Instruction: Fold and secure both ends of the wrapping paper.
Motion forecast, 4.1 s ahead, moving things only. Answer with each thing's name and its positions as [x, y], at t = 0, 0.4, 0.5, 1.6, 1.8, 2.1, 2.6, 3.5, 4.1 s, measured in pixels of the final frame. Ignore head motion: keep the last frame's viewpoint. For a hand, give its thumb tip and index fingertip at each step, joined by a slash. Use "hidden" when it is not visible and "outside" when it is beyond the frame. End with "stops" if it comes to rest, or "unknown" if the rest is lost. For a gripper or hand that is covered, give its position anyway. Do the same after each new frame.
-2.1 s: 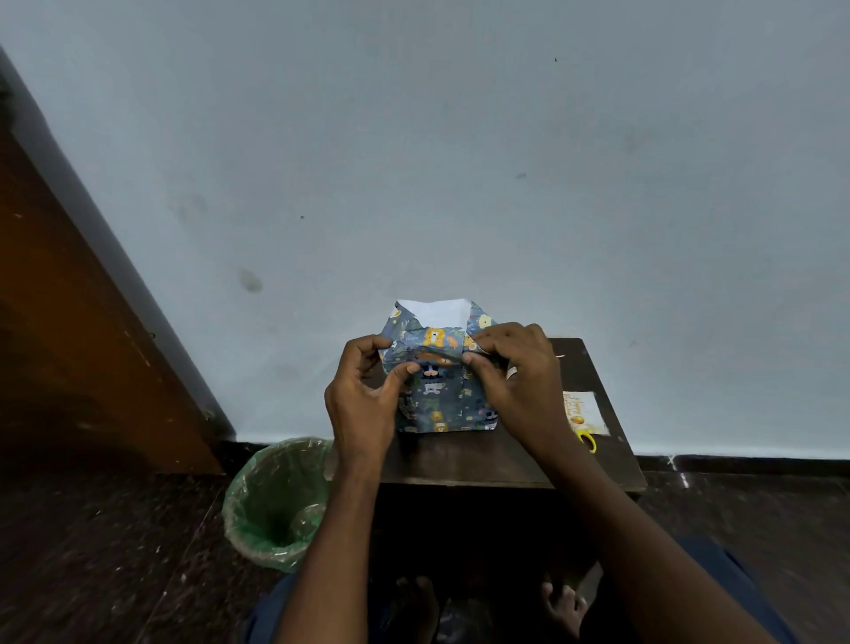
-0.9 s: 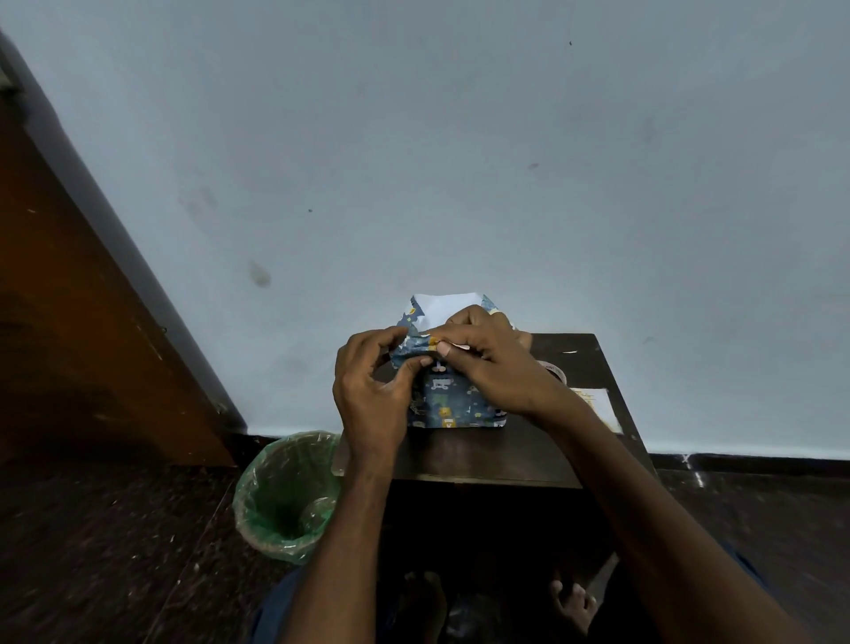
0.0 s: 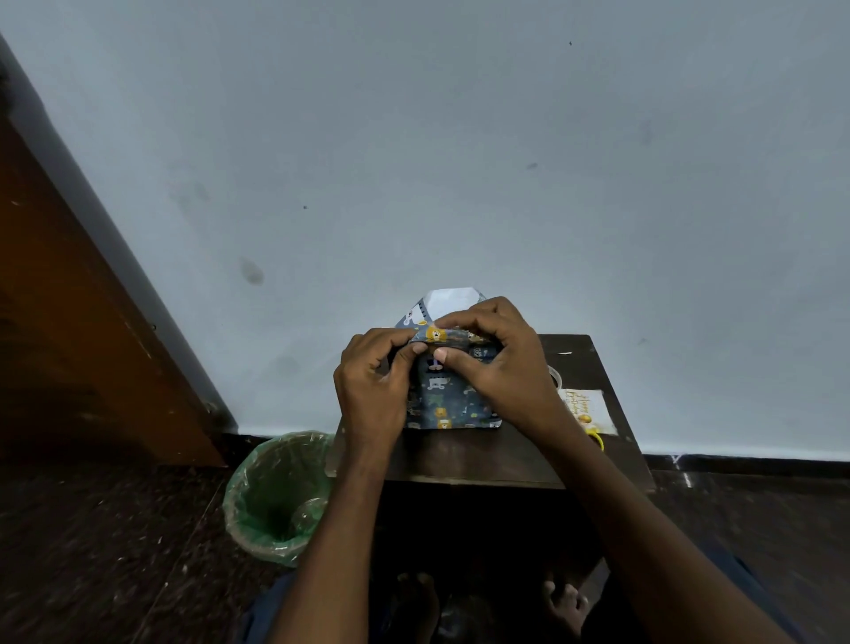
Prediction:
left hand: [414, 343]/[414, 340] [427, 334]/[421, 335] [428, 332]/[423, 332] [436, 341]/[437, 327] [433, 340]/[435, 338] [427, 330]/[431, 330] [438, 354]/[444, 326] [434, 341]/[430, 344] [428, 339]/[403, 311]
right hand: [440, 351]/[441, 322] [469, 333]/[473, 338] [470, 331]/[468, 334] [470, 340]/[463, 323] [469, 339]/[461, 325] [473, 333]/[466, 322] [472, 330]/[462, 329] [473, 344]/[468, 347] [489, 350]/[466, 338]

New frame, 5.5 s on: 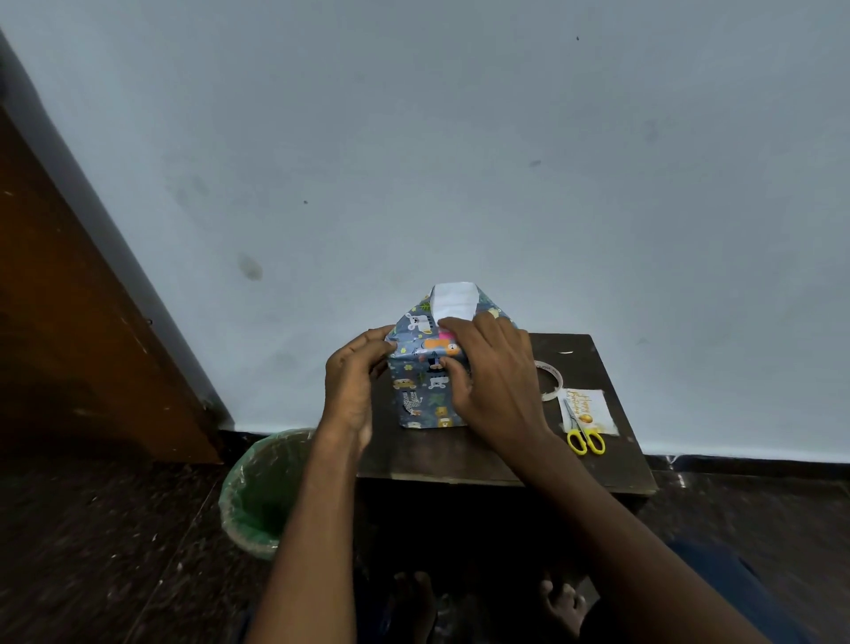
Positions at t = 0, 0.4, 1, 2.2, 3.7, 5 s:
left hand: [393, 349]/[401, 335] [397, 342]/[400, 330] [420, 361]/[406, 326] [401, 335]/[402, 328] [408, 324]/[419, 308] [426, 306]/[419, 305]
right hand: [451, 360]/[451, 322] [428, 358]/[432, 311] [415, 329]/[442, 355] [489, 323]/[500, 287] [493, 313]/[483, 306] [492, 307]/[477, 303]

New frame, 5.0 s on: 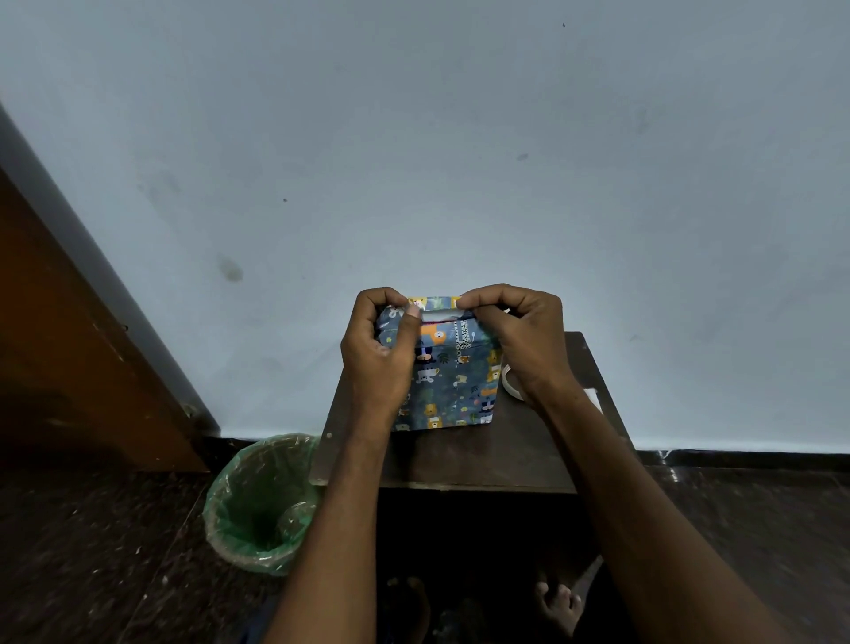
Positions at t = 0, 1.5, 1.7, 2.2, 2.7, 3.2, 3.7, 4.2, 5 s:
left hand: [410, 308]/[403, 307] [399, 330]/[412, 325] [396, 326]/[413, 327] [400, 316]/[406, 304] [420, 328]/[420, 314] [404, 323]/[417, 316] [389, 349]/[416, 322] [400, 339]/[416, 323] [415, 343]/[435, 327]
right hand: [480, 308]/[464, 304] [473, 314]/[470, 308] [473, 314]/[470, 306] [459, 323]/[450, 305] [465, 320]/[451, 318] [472, 327]/[451, 317] [480, 337]/[456, 322] [487, 336]/[461, 321] [465, 327]/[470, 325]

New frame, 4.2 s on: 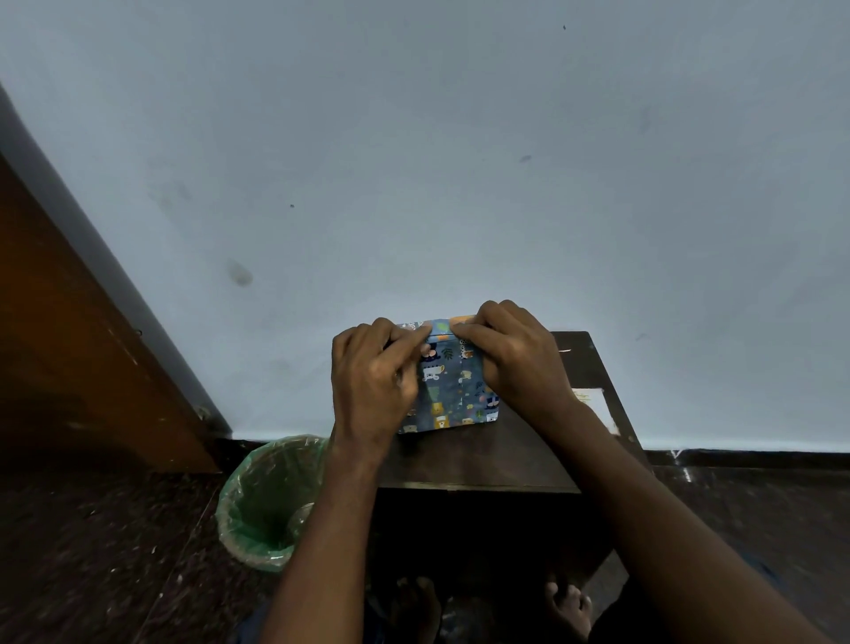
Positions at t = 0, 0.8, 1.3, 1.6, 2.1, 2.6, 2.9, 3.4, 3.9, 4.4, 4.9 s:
white tape roll: [528, 381] [528, 381] [528, 381] [528, 381] [528, 381] [531, 378] [529, 377] [513, 388] [535, 323] [523, 314] [497, 335]
left hand: [406, 342]/[421, 326] [420, 345]/[439, 329] [441, 338]/[448, 330] [454, 322]/[466, 283] [469, 331]/[486, 304] [467, 331]/[486, 306] [467, 330]/[486, 305] [469, 330]/[486, 306] [466, 321]/[486, 295] [460, 277]/[487, 300] [481, 297]/[482, 300]
right hand: [492, 337]/[466, 323] [470, 328]/[475, 327] [493, 329]/[482, 329] [494, 326]/[482, 326] [562, 367]/[546, 356] [540, 402]/[539, 399] [534, 392]/[531, 402] [505, 403]/[517, 396] [547, 329]/[544, 335] [508, 346]/[509, 345] [484, 346]/[514, 321]

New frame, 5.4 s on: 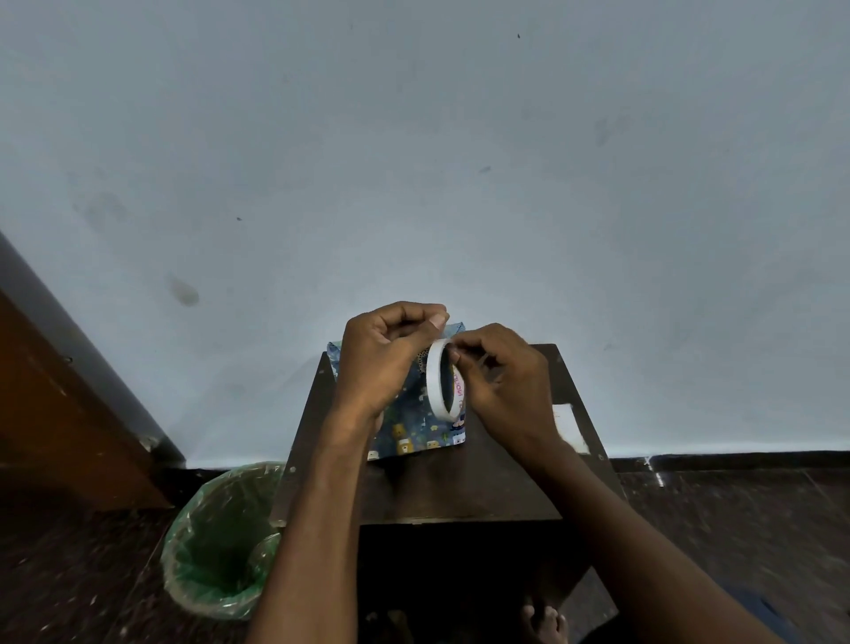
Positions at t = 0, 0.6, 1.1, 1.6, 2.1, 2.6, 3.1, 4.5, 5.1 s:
white tape roll: [445, 380] [456, 381] [465, 381] [457, 384] [458, 391] [456, 393] [454, 390] stops
yellow-handled scissors: [554, 456] [554, 456] [554, 456] [554, 456] [549, 466] [539, 415] [496, 371] [496, 362] [496, 467]
left hand: [437, 321]/[440, 316] [448, 335]/[442, 308] [455, 333]/[443, 306] [451, 333]/[447, 310] [450, 342]/[447, 316] [451, 345]/[447, 317] [448, 343]/[445, 314] [445, 349]/[446, 301] [434, 346]/[430, 300]
right hand: [459, 351]/[457, 346] [457, 352]/[458, 356] [466, 348]/[466, 357] [488, 358]/[487, 366] [552, 454]/[564, 432] [551, 422]/[546, 409] [506, 373]/[486, 360] [503, 371]/[483, 348] [509, 417]/[514, 421]

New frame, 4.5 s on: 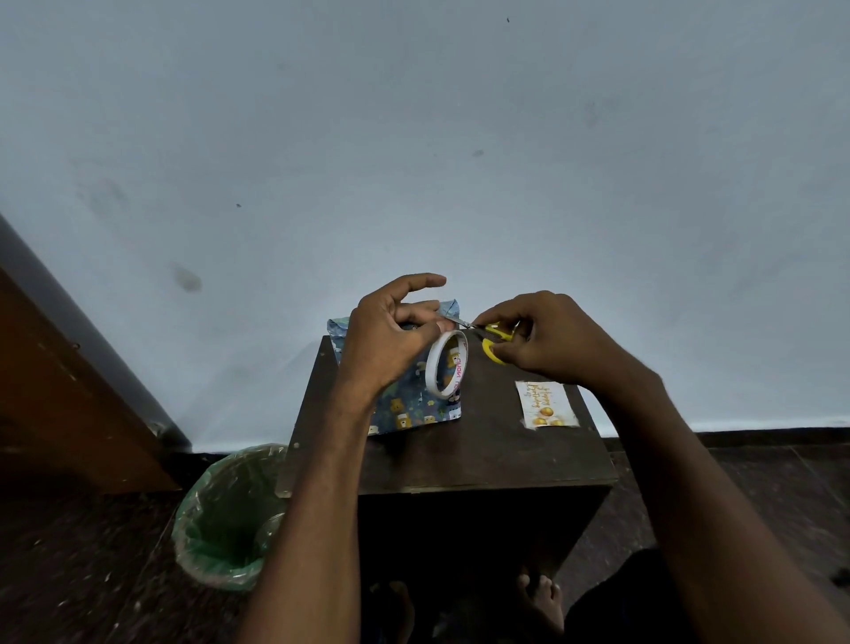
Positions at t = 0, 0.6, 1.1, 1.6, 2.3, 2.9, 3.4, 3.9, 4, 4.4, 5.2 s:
white tape roll: [446, 365] [445, 362] [440, 365] [403, 393] [402, 395] [395, 399] [394, 399] [391, 400] [391, 401] [394, 396] [430, 358]
yellow-handled scissors: [486, 335] [488, 436] stops
left hand: [439, 325]/[439, 280] [428, 323]/[425, 280] [410, 320]/[418, 283] [392, 325]/[405, 309] [387, 338]/[402, 315] [382, 343]/[401, 321] [381, 343]/[398, 320] [382, 344]/[398, 321] [383, 342]/[397, 317] [379, 336]/[380, 291] [415, 319]/[398, 269]
right hand: [495, 346]/[475, 324] [502, 393]/[506, 396] [476, 323]/[454, 291] [440, 331]/[426, 320] [432, 335]/[416, 324] [433, 330]/[422, 321] [434, 354]/[419, 349] [429, 326]/[410, 318] [432, 329]/[411, 320] [429, 326]/[412, 305] [437, 326]/[426, 317]

